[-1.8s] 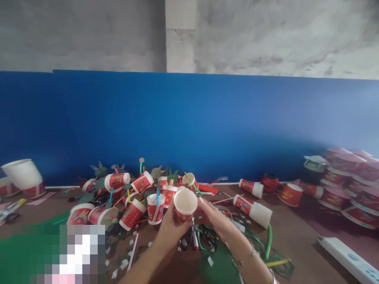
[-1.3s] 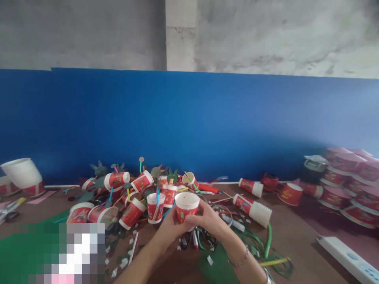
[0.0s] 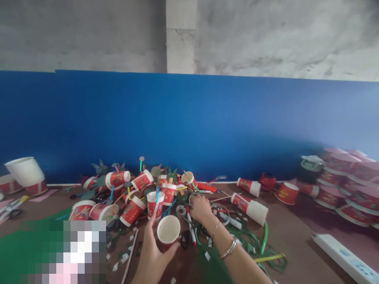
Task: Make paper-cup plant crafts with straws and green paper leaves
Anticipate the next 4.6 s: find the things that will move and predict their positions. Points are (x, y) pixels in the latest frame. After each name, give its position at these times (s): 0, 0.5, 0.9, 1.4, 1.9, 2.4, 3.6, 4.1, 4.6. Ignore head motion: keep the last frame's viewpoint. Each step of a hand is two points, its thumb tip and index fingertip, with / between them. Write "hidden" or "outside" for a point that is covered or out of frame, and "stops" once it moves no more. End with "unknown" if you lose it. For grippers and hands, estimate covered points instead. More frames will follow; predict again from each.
bunch of blue, green and pink straws: hidden hidden hidden (196, 218) (188, 223) (200, 225) (192, 222) (193, 222) (195, 229)
left hand: (172, 238)/(156, 215) (190, 252)/(201, 247) (201, 231)/(202, 227) (192, 219)/(197, 215) (198, 237)/(207, 246) (197, 237)/(198, 220) (194, 229)/(197, 227) (196, 226)/(198, 223) (195, 238)/(197, 233)
right hand: (194, 209)/(192, 203) (195, 210)/(193, 205) (201, 208)/(199, 212) (207, 224)/(204, 231) (195, 218)/(190, 217) (206, 219)/(199, 225) (196, 205)/(194, 206) (208, 202)/(205, 206) (204, 197)/(201, 199)

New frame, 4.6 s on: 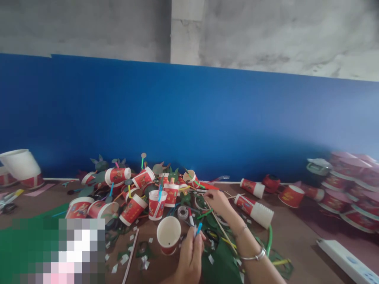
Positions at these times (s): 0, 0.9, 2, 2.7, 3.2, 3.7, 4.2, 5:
left hand: (199, 240)/(200, 234) (201, 241)/(200, 230) (201, 227)/(199, 233) (202, 230)/(202, 231) (199, 222)/(201, 230) (200, 223)/(201, 229) (199, 223)/(203, 230) (201, 225)/(207, 231)
right hand: (207, 197)/(203, 199) (201, 210)/(195, 210) (191, 225)/(196, 220) (192, 217)/(188, 213) (194, 217)/(188, 211) (195, 217)/(191, 219) (196, 216)/(194, 220) (191, 216)/(194, 224)

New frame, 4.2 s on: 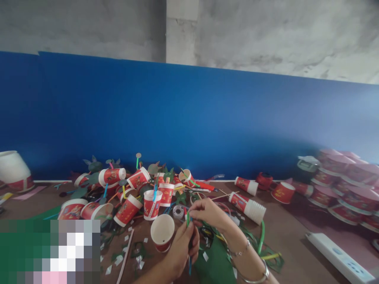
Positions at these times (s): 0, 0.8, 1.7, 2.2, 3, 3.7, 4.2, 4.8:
bunch of blue, green and pink straws: (189, 227) (191, 230) (191, 230) (192, 231) (184, 218) (195, 220) (214, 259) (202, 249)
left hand: (194, 221)/(198, 228) (196, 223)/(202, 229) (195, 220)/(196, 229) (197, 222)/(198, 231) (190, 214)/(190, 223) (203, 221)/(201, 233) (213, 266)/(214, 265) (201, 253)/(207, 250)
right hand: (190, 215)/(189, 218) (186, 215)/(189, 223) (187, 213)/(189, 225) (188, 215)/(190, 226) (217, 213)/(217, 222) (219, 213)/(217, 214) (201, 212)/(199, 216) (190, 231)/(186, 216)

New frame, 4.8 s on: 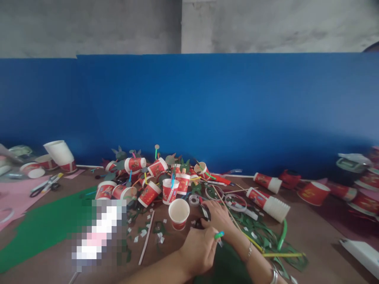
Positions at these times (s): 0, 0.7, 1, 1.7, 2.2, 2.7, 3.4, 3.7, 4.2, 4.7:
bunch of blue, green and pink straws: (218, 236) (219, 235) (214, 233) (193, 206) (197, 210) (195, 211) (199, 213) (205, 215) stops
small roll of clear tape: (194, 200) (194, 200) (194, 201) (207, 204) (212, 212) (214, 213) (223, 207) (219, 209) stops
left hand: (217, 239)/(223, 238) (217, 240)/(219, 241) (213, 234)/(217, 240) (198, 204)/(196, 203) (205, 207)/(202, 211) (206, 207)/(204, 214) (205, 208)/(203, 213) (208, 212)/(207, 221) stops
right hand: (205, 219)/(202, 206) (220, 201)/(217, 205) (199, 207)/(193, 200) (206, 209)/(207, 210) (217, 222)/(214, 220) (211, 216)/(205, 208) (219, 208)/(216, 212) (216, 210)/(213, 214) stops

